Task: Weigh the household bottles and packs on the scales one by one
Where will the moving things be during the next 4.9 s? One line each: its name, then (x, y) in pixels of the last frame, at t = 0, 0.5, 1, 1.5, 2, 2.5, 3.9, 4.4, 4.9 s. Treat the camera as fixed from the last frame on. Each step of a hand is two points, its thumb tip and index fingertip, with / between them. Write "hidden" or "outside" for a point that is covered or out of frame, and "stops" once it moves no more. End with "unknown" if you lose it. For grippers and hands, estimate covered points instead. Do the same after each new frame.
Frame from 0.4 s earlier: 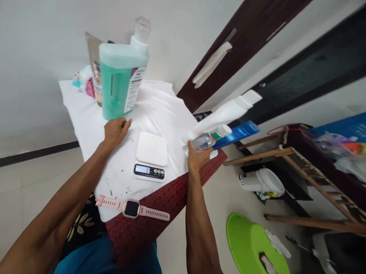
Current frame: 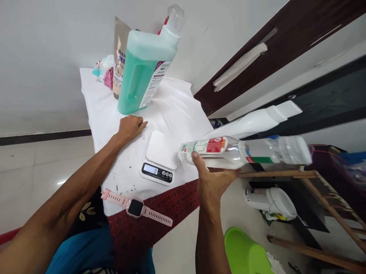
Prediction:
clear bottle with white cap: (234, 152) (192, 143) (190, 142) (193, 127) (167, 84) stops
white detergent jug with green label: (254, 123) (254, 123) (254, 123) (254, 123) (254, 123) (254, 123) (238, 119) (211, 121) (212, 117)
right hand: (188, 151)/(200, 146) (166, 149)/(181, 142) (188, 166)/(203, 156) (169, 135)/(178, 130) (155, 96)/(162, 96) (176, 110)/(187, 106) (264, 139)/(238, 167) (231, 142)/(208, 156) (255, 165)/(229, 160)

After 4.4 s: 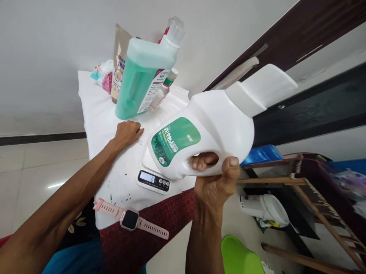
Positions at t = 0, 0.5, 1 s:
white detergent jug with green label: (209, 129) (210, 126) (208, 119)
right hand: (230, 154)/(207, 166) (254, 177)/(227, 170) (216, 120)/(213, 140)

